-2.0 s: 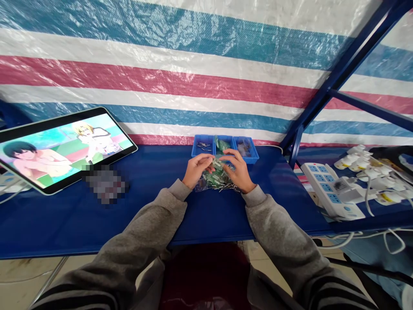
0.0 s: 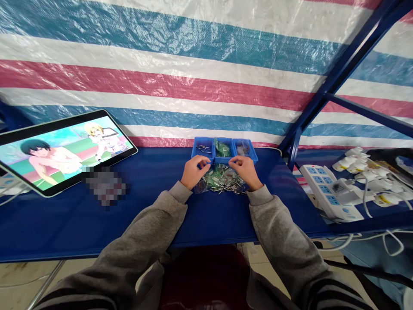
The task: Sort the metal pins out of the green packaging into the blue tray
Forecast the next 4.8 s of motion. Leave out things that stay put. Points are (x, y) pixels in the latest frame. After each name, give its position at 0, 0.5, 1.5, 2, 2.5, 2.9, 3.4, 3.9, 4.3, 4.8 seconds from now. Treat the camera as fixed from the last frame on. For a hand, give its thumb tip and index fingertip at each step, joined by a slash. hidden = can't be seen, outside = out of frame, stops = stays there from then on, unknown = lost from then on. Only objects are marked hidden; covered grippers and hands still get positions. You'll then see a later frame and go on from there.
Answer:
small clear plastic bag: hidden hidden (219, 167) (218, 166) (217, 165) (216, 166) (220, 163) (218, 168) (218, 168) (240, 153)
left hand: (211, 164)/(210, 164) (215, 173)/(209, 177) (218, 169)/(218, 162) (220, 170)/(217, 174) (216, 165)/(212, 172) (212, 159)/(210, 168) (219, 170)/(218, 171) (212, 159)/(211, 157) (217, 167)/(215, 166) (210, 160)/(210, 162)
right hand: (229, 163)/(229, 166) (223, 180)/(225, 172) (225, 165)/(222, 167) (223, 167)/(221, 163) (222, 170)/(219, 167) (222, 168)/(219, 170) (224, 165)/(225, 169) (224, 165)/(222, 168) (223, 170)/(216, 161) (241, 154)/(242, 156)

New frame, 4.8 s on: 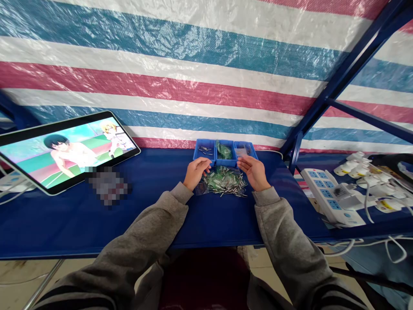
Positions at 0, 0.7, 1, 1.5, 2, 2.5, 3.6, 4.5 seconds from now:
left hand: (212, 162)/(211, 164) (217, 174)/(212, 177) (216, 173)/(213, 177) (218, 169)/(218, 171) (218, 168)/(216, 172) (218, 169)/(217, 167) (218, 168)/(216, 165) (218, 168)/(219, 162)
right hand: (242, 156)/(243, 158) (228, 170)/(227, 170) (224, 171)/(222, 171) (224, 167)/(223, 167) (224, 165)/(226, 173) (224, 165)/(224, 172) (223, 167)/(222, 170) (222, 170)/(220, 165)

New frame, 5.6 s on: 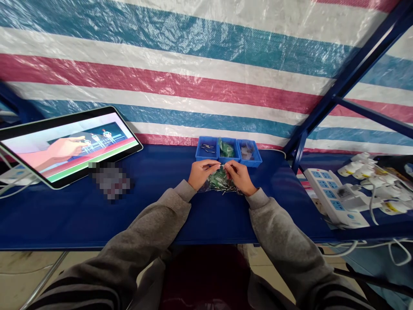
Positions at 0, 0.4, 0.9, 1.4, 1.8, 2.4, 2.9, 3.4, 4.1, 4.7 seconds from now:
left hand: (221, 165)/(220, 165) (215, 158)/(211, 162) (217, 163)/(222, 159) (218, 163)/(220, 160) (221, 166)/(216, 174) (208, 164)/(208, 166) (210, 167)/(209, 169) (217, 164)/(217, 165) (220, 167)/(220, 166) (215, 162)/(215, 169)

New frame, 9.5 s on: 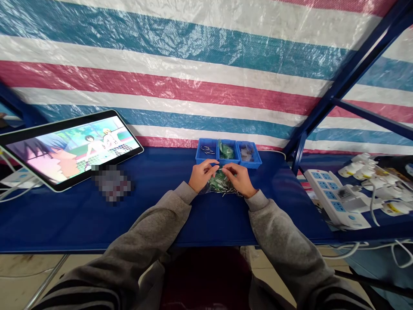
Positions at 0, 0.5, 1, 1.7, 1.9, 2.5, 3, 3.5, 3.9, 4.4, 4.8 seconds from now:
small metal pin: (220, 167) (207, 142) hidden hidden hidden hidden hidden hidden hidden hidden hidden
left hand: (219, 167)/(219, 166) (207, 145)/(204, 152) (201, 182)/(198, 178) (217, 163)/(215, 165) (221, 164)/(220, 166) (220, 166)/(220, 168) (221, 166)/(219, 163) (221, 167)/(220, 167) (220, 167)/(220, 163) (221, 167)/(221, 169) (219, 165)/(217, 176)
right hand: (222, 169)/(222, 172) (226, 165)/(223, 168) (226, 166)/(223, 171) (225, 168)/(222, 166) (226, 166)/(225, 166) (227, 165)/(226, 172) (226, 166)/(225, 169) (229, 163)/(225, 169) (222, 170)/(221, 169) (227, 164)/(229, 175) (224, 168)/(224, 168)

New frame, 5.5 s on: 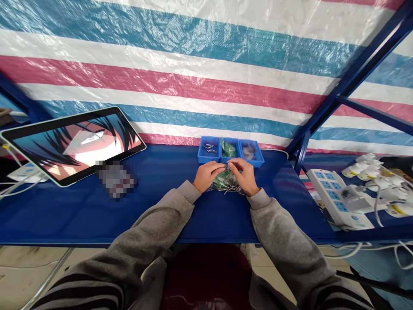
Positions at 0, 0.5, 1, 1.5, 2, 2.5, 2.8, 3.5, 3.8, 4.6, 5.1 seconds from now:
small metal pin: (226, 165) (225, 165) (214, 152) hidden hidden hidden hidden hidden hidden hidden hidden
left hand: (226, 168)/(226, 168) (224, 166)/(223, 165) (212, 153)/(215, 150) (220, 184)/(218, 175) (220, 177)/(217, 180) (217, 164)/(217, 166) (222, 168)/(221, 159) (224, 168)/(220, 174) (221, 164)/(219, 152) (218, 160)/(219, 167) (221, 167)/(224, 157)

